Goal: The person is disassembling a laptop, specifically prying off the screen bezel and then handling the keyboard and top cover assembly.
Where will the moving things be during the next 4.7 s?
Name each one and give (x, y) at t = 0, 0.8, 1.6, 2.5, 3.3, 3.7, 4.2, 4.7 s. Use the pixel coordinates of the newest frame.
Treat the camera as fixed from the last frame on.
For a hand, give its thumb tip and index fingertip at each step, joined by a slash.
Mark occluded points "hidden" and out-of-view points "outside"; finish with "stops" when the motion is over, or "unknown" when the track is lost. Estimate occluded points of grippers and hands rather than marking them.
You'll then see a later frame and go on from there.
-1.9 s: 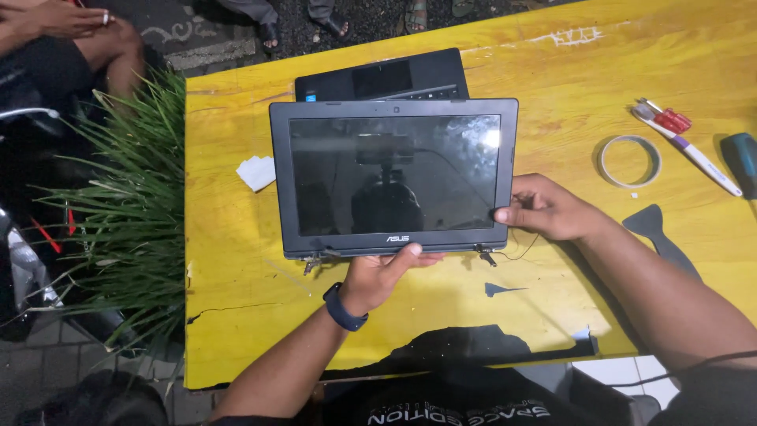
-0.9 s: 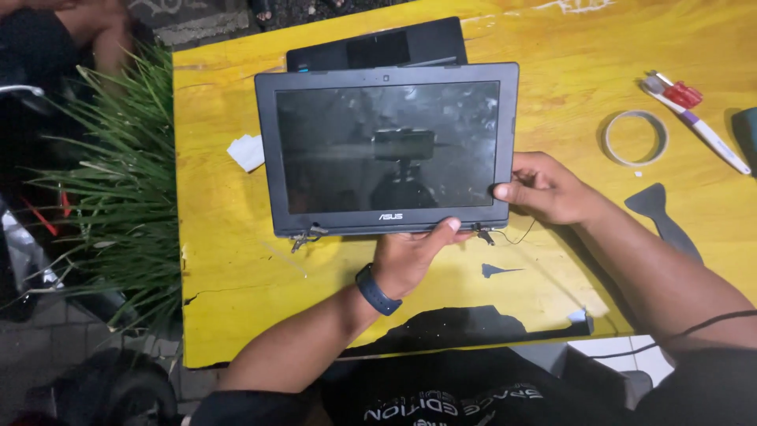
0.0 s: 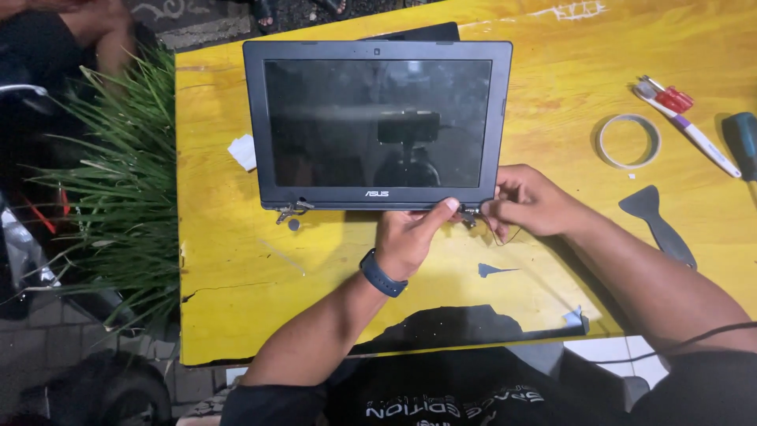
ASUS laptop screen assembly: (377, 125) (421, 91) (424, 101) (420, 115) (406, 139) (411, 151) (425, 150) (422, 169)
left hand: (453, 200)/(452, 201) (366, 196)/(377, 192) (326, 193)/(325, 168) (317, 185)/(320, 188) (289, 166)/(302, 165) (285, 147)/(301, 150) (299, 159)/(315, 164) (296, 158)/(311, 179)
right hand: (486, 210)/(476, 213) (539, 170)/(527, 169) (540, 168)/(531, 170) (525, 182)/(519, 184) (520, 194)/(513, 196) (530, 193)/(523, 201) (551, 136)/(542, 164) (542, 131)/(511, 162)

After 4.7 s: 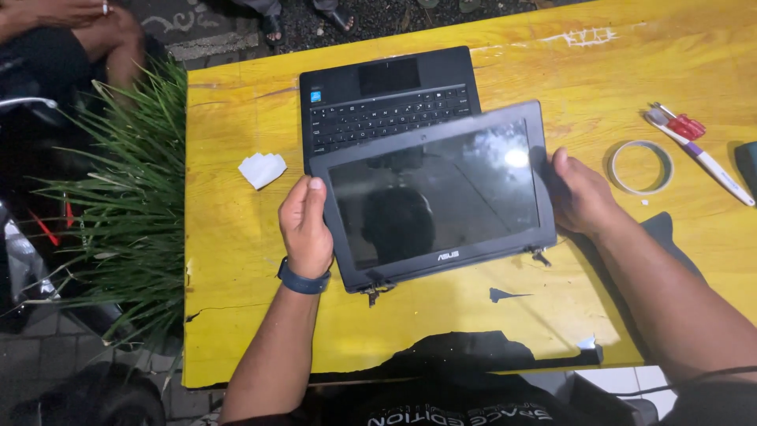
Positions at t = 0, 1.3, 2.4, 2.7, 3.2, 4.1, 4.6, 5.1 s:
ASUS laptop screen assembly: (434, 196) (484, 234) (486, 245) (482, 244) (483, 246) (475, 241) (481, 239) (482, 241)
left hand: (308, 185)/(323, 206) (450, 251)/(445, 235) (526, 237)/(529, 240) (548, 239)/(546, 232) (553, 240)/(551, 254) outside (401, 270)/(388, 231) (370, 252)/(388, 243)
right hand: (553, 160)/(522, 188) (644, 209)/(584, 208) (646, 219)/(586, 217) (646, 216)/(587, 216) (644, 219)/(587, 220) (644, 216)/(593, 215) stops

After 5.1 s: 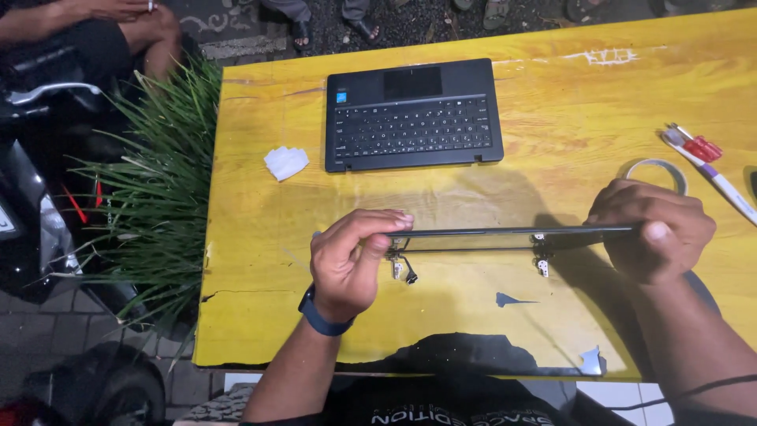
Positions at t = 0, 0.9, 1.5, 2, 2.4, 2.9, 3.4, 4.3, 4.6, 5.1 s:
ASUS laptop screen assembly: (491, 238) (487, 221) (484, 219) (521, 205) (530, 204) (506, 201) (466, 191) (569, 97) (563, 100) (567, 104)
left hand: (385, 236)/(402, 231) (378, 246)/(376, 261) (364, 220)/(367, 195) (389, 198)/(400, 180) (395, 195)/(402, 180) (375, 189)/(385, 177) (309, 178)/(341, 148) (393, 212)/(387, 169) (390, 211)/(376, 164) (351, 177)/(327, 145)
right hand: (648, 223)/(600, 220) (614, 166)/(597, 170) (558, 163)/(541, 163) (583, 156)/(556, 159) (584, 159)/(556, 163) (578, 162)/(552, 164) (569, 164)/(553, 167) (647, 133)/(639, 137) (640, 147)/(635, 140) (522, 167)/(518, 142)

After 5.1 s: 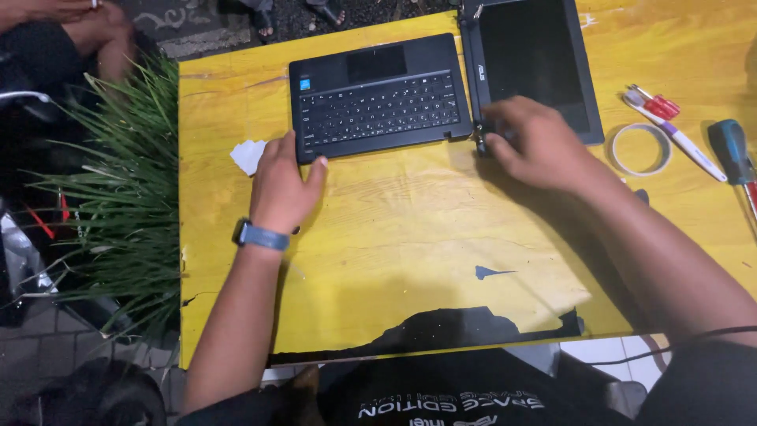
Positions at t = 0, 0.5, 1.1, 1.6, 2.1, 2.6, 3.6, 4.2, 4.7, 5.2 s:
black laptop keyboard and top cover assembly: (380, 97) (379, 109) (359, 166) (465, 248) (454, 254) stops
small gray round disc: (296, 230) (296, 230) (296, 230) (296, 230) (296, 230) (292, 228) hidden hidden (411, 186) (478, 150)
left hand: (322, 163)/(295, 132) (313, 152)/(301, 140) (267, 222)/(263, 200) (366, 297)/(366, 285) (371, 283)/(347, 303) (303, 243)/(294, 226) (254, 170)/(247, 153) (254, 166)/(244, 149) (405, 179)/(409, 184) (471, 143)/(472, 153)
right hand: (491, 136)/(485, 111) (466, 118)/(474, 93) (473, 159)/(466, 131) (543, 177)/(530, 180) (531, 196)/(535, 217) (527, 196)/(528, 212) (524, 198)/(537, 220) (530, 196)/(538, 214) (523, 208)/(543, 218) (526, 206)/(547, 219)

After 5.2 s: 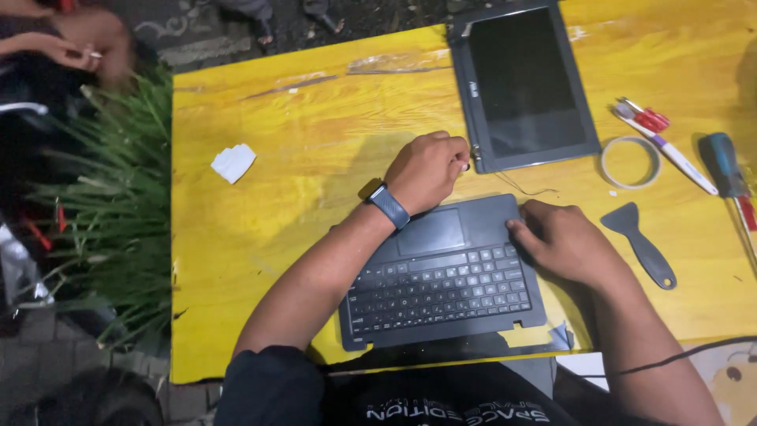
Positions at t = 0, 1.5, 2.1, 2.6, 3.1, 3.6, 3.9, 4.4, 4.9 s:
ASUS laptop screen assembly: (522, 83) (424, 86) stops
small gray round disc: (466, 166) hidden hidden (509, 162) (505, 167) stops
left hand: (458, 159)/(459, 169) (490, 145)/(488, 146) (465, 153)/(462, 154) (505, 158)/(504, 159) (477, 246)/(498, 222) (385, 270)/(389, 242) (394, 328)/(390, 267) (382, 339)/(357, 269) (337, 291)/(321, 256)
right hand: (511, 223)/(533, 236) (507, 146)/(508, 106) (560, 219)/(549, 196) (554, 219)/(539, 202) (564, 221)/(547, 205) (560, 268)/(540, 257) (536, 284)/(525, 267) (529, 282)/(530, 255) (522, 272)/(527, 255)

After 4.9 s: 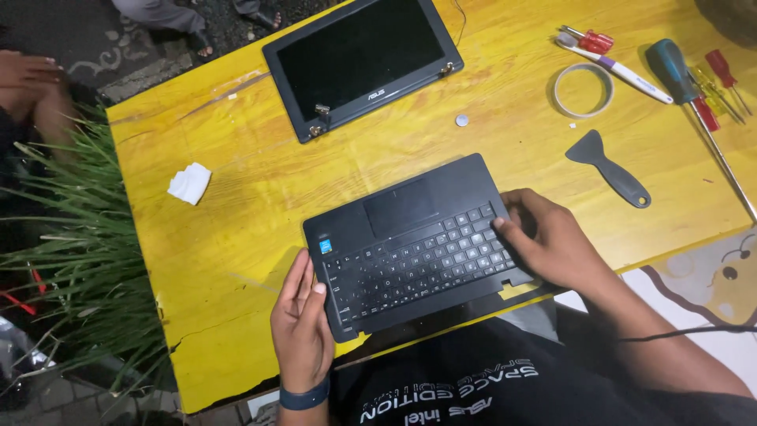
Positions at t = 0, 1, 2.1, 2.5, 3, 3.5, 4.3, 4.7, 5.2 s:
black laptop keyboard and top cover assembly: (413, 247) (399, 221) (370, 226) (385, 268) (396, 247) (389, 230) (402, 222) (401, 221) (395, 222)
left hand: (321, 287)/(300, 257) (292, 264)/(283, 234) (378, 359)/(335, 303) (380, 344)/(378, 311) (377, 293)/(370, 282) (400, 257)/(387, 244) (415, 248)/(399, 234) stops
right hand: (499, 222)/(502, 204) (519, 172)/(513, 162) (433, 215)/(421, 178) (435, 214)/(406, 194) (442, 175)/(419, 180) (534, 203)/(543, 186) (542, 190)/(571, 195) (538, 188)/(563, 196) (540, 209)/(524, 204)

